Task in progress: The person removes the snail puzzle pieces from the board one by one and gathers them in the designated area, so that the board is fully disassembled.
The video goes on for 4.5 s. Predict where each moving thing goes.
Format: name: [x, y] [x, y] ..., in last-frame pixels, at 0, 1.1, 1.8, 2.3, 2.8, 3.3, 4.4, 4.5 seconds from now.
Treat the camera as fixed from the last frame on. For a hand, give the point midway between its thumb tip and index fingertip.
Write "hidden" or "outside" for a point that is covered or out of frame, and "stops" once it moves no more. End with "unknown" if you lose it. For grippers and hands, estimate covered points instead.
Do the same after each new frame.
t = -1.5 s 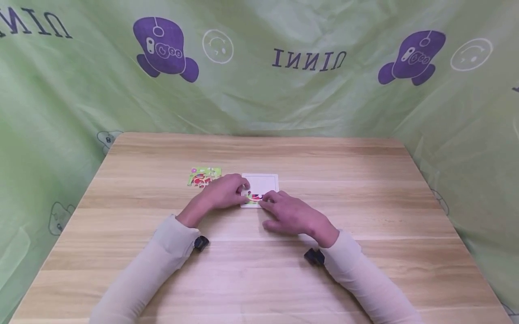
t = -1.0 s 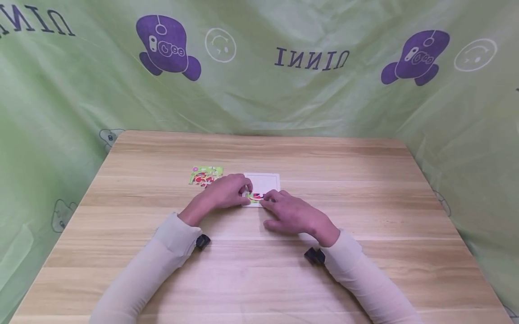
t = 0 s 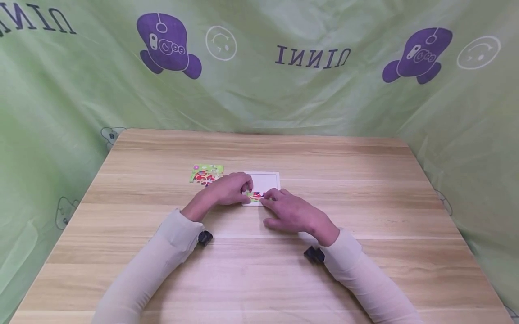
green corner puzzle piece: [248, 195] [249, 194] [248, 193] [238, 193] [227, 194] [215, 191] [192, 189] [192, 188]
left hand: [250, 196] [251, 196] [247, 187] [237, 187] [227, 188] [214, 185] [191, 182] [191, 182]

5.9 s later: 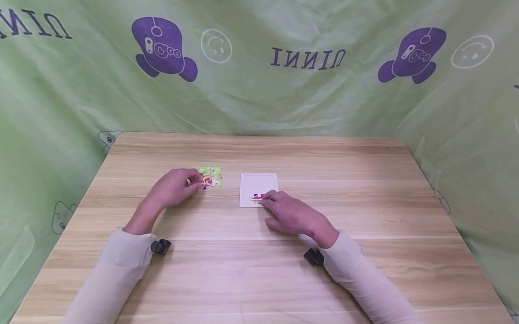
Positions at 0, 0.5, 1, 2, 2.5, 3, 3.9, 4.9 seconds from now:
red and purple puzzle piece: [257, 198] [257, 198] [257, 198] [261, 198] [261, 197] [261, 197] [258, 195] [223, 192]
left hand: [200, 185] [221, 191] [242, 198] [257, 200] [256, 200] [255, 199] [255, 194] [220, 188]

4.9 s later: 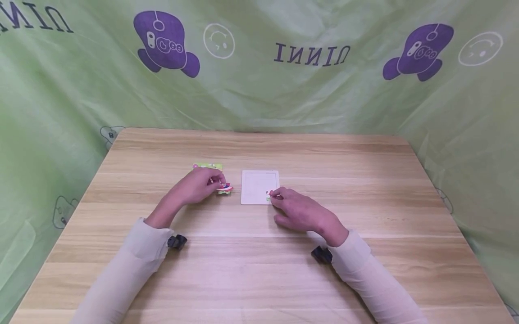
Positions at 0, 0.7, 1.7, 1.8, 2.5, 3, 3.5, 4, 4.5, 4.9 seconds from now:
red and purple puzzle piece: [225, 189] [211, 185] [206, 184] stops
left hand: [222, 185] [208, 181] [202, 182] [202, 182] [202, 183] [203, 182] [217, 183] [240, 187] [261, 192] [268, 193]

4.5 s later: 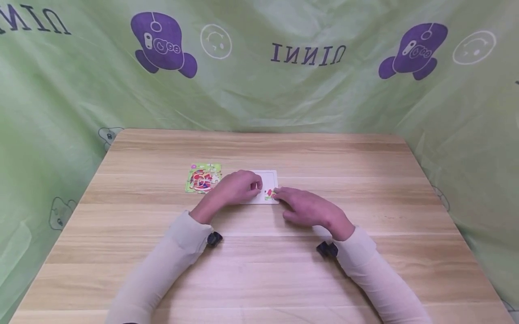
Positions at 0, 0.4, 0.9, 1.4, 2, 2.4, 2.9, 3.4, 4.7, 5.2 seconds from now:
green puzzle piece with red spots: [270, 194] [270, 194] [269, 194] [269, 194] [270, 194] [271, 195] [270, 193] [267, 193] [230, 189] [221, 188]
left hand: [259, 191] [266, 193] [267, 195] [266, 195] [267, 194] [268, 191] [267, 192] [264, 191] [226, 184] [218, 181]

